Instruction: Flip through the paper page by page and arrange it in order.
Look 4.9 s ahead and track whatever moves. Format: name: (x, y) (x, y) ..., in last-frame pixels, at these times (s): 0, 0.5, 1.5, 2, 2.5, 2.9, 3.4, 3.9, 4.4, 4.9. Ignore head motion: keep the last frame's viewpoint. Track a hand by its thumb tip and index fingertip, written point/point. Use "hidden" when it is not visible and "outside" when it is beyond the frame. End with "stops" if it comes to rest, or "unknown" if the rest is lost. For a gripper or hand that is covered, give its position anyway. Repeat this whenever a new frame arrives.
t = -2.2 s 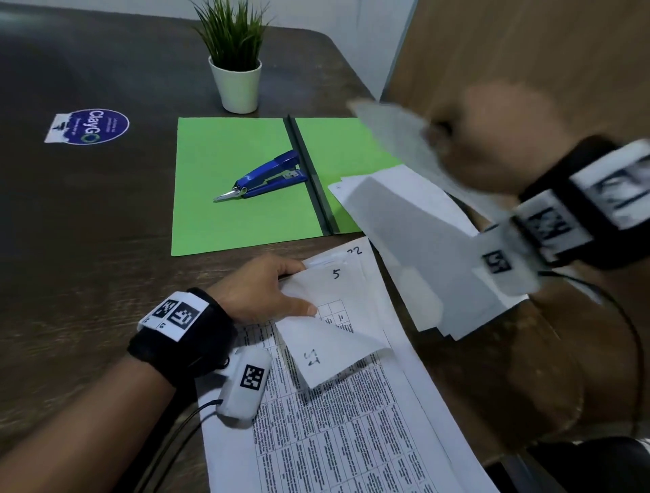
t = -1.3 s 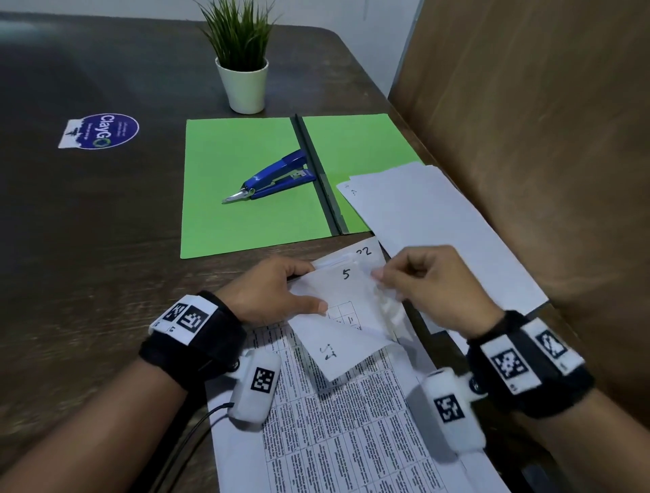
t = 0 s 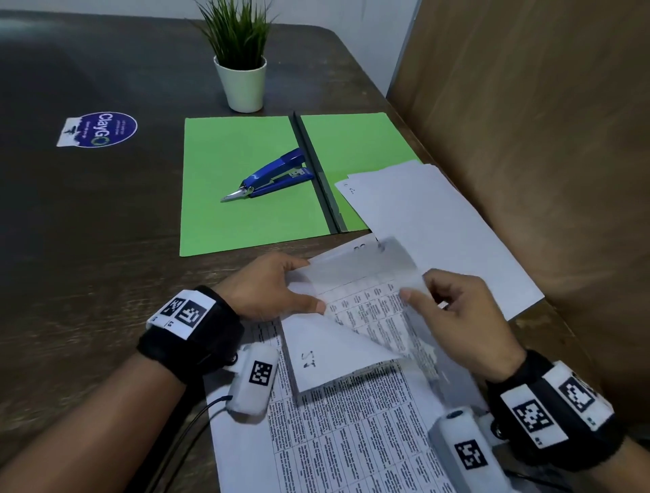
printed sheet numbered 5: (381, 310) (534, 161) (458, 222) (448, 245) stops
left hand: (326, 308)/(325, 288) (325, 305)/(324, 290) (326, 304)/(324, 290) (325, 304)/(325, 290) (322, 276)/(321, 296) (323, 271)/(311, 299) (318, 256)/(328, 286) (319, 287)/(323, 279) (319, 289)/(321, 278) (322, 266)/(321, 292)
right hand: (400, 294)/(417, 315) (644, 76)/(647, 94) (373, 216)/(388, 234) (361, 267)/(376, 275) (358, 314)/(375, 313) (361, 301)/(372, 309) (363, 305)/(363, 297) (359, 299)/(367, 291) (369, 293)/(367, 295) (364, 289)/(365, 294)

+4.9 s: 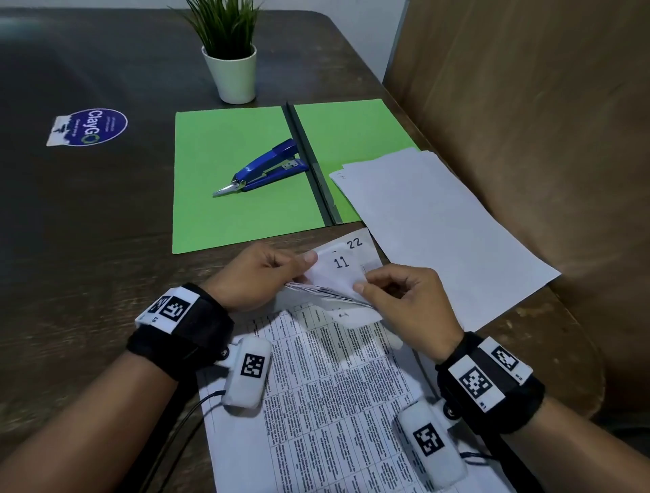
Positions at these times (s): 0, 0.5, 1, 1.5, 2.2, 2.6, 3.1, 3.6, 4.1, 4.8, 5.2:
left hand: (314, 259)/(315, 286) (315, 267)/(318, 277) (313, 281)/(321, 269) (312, 290)/(318, 270) (313, 269)/(319, 274) (315, 266)/(318, 282) (316, 292)/(322, 261) (317, 293)/(323, 259) (319, 293)/(323, 263) (305, 281)/(309, 281) (315, 247)/(320, 278)
right hand: (359, 282)/(359, 287) (365, 279)/(362, 296) (357, 291)/(366, 297) (354, 292)/(371, 300) (347, 299)/(370, 304) (346, 298)/(373, 304) (357, 282)/(365, 281) (350, 295)/(363, 287) (365, 278)/(366, 286) (368, 275)/(371, 285) (363, 281)/(362, 280)

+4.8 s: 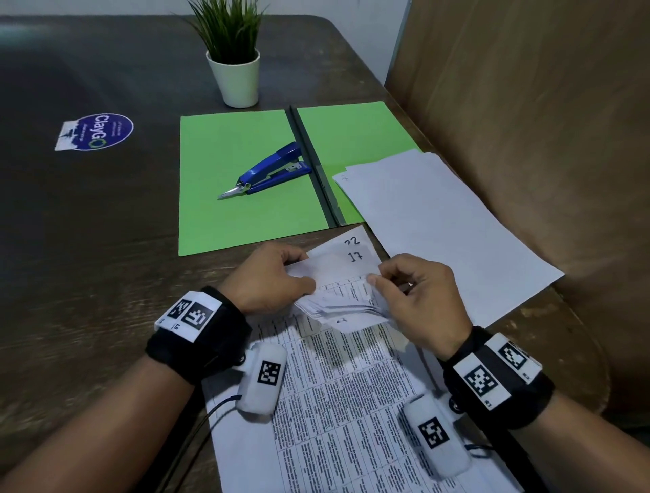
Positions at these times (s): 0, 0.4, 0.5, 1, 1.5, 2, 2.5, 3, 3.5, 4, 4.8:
printed sheet numbered 6: hidden hidden (347, 263) (347, 268) (346, 274) (337, 275) (337, 276) (375, 278) (432, 265) (505, 151) (437, 225)
left hand: (310, 282)/(313, 282) (319, 248)/(325, 279) (320, 255)/(321, 281) (322, 268)/(326, 276) (327, 269)/(328, 275) (314, 288)/(323, 279) (320, 286)/(321, 276) (316, 275)/(314, 275) (315, 277)/(307, 275) (316, 277)/(315, 276) (320, 272)/(320, 277)
right hand: (372, 276)/(375, 286) (368, 282)/(366, 281) (367, 284)/(364, 280) (379, 260)/(380, 299) (358, 298)/(353, 290) (349, 281)/(361, 281) (363, 269)/(363, 277) (408, 238)/(407, 243) (482, 210)/(488, 219) (514, 58)/(504, 76) (377, 250)/(395, 249)

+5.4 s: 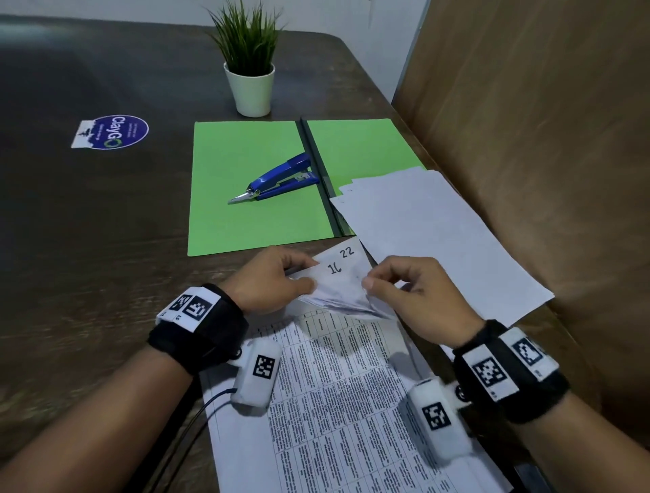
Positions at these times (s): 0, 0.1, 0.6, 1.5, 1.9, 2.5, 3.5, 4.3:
left hand: (314, 281)/(326, 278) (310, 286)/(326, 280) (318, 288)/(325, 277) (321, 258)/(293, 289) (332, 268)/(330, 282) (335, 294)/(331, 278) (320, 257)/(320, 282) (322, 306)/(327, 277)
right hand: (363, 280)/(368, 291) (360, 305)/(365, 294) (356, 365)/(346, 314) (368, 290)/(376, 295) (360, 301)/(360, 301) (344, 299)/(360, 282) (353, 304)/(354, 302) (349, 301)/(353, 312)

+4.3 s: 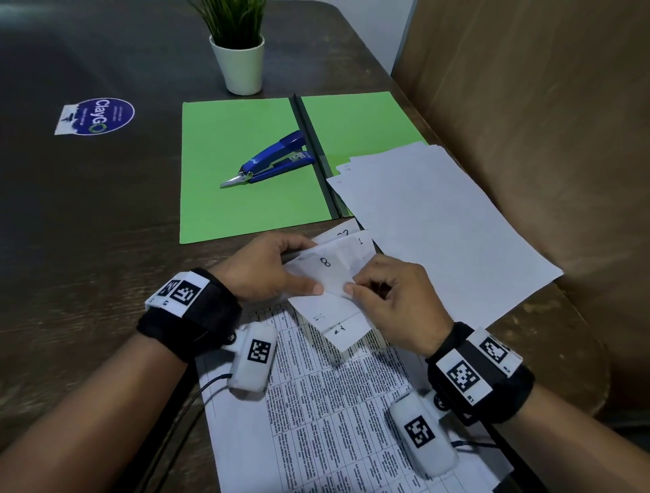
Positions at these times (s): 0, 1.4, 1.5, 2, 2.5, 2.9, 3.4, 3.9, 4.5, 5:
left hand: (320, 291)/(324, 261) (305, 292)/(314, 281) (309, 289)/(316, 278) (311, 285)/(314, 271) (312, 289)/(312, 275) (312, 291)/(313, 278) (311, 289)/(312, 277) (318, 291)/(316, 280) stops
right hand: (347, 286)/(352, 297) (350, 279)/(363, 290) (356, 278)/(360, 288) (344, 297)/(346, 296) (354, 271)/(347, 265) (347, 290)/(350, 271) (349, 280)/(359, 285) (351, 268)/(357, 259) (333, 272)/(358, 255) (334, 274)/(350, 277)

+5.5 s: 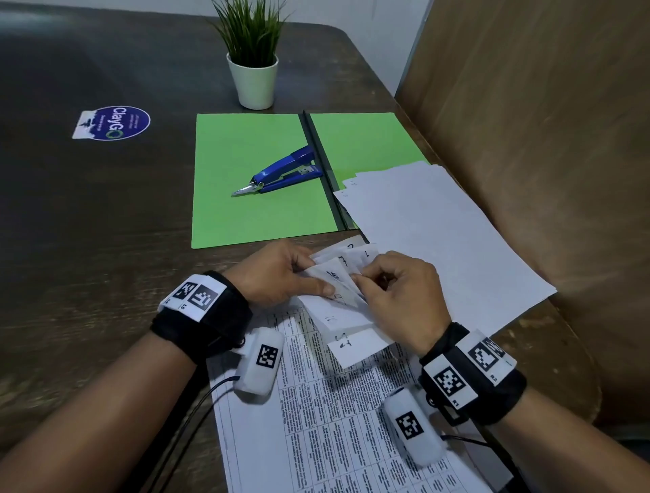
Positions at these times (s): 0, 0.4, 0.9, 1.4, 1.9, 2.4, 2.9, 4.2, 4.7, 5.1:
printed sheet numbered 7: (347, 262) (371, 259) (421, 286) (497, 143) (417, 223) (431, 227) (446, 242) stops
printed sheet numbered 8: (333, 276) (345, 283) (347, 281) (352, 283) (351, 283) (351, 283) (344, 283) (370, 287) (465, 253) (465, 227)
left hand: (333, 291)/(336, 282) (330, 292)/(331, 286) (327, 292)/(325, 284) (327, 294)/(321, 264) (326, 295)/(322, 262) (325, 295)/(321, 263) (325, 294)/(318, 263) (326, 294)/(319, 286) stops
right hand: (355, 275)/(359, 283) (392, 248)/(392, 263) (444, 242)/(460, 259) outside (375, 210)/(386, 229) (396, 250)/(401, 248) (350, 277)/(367, 280) (394, 252)/(410, 270) (529, 159)/(531, 167) (462, 190)/(452, 190)

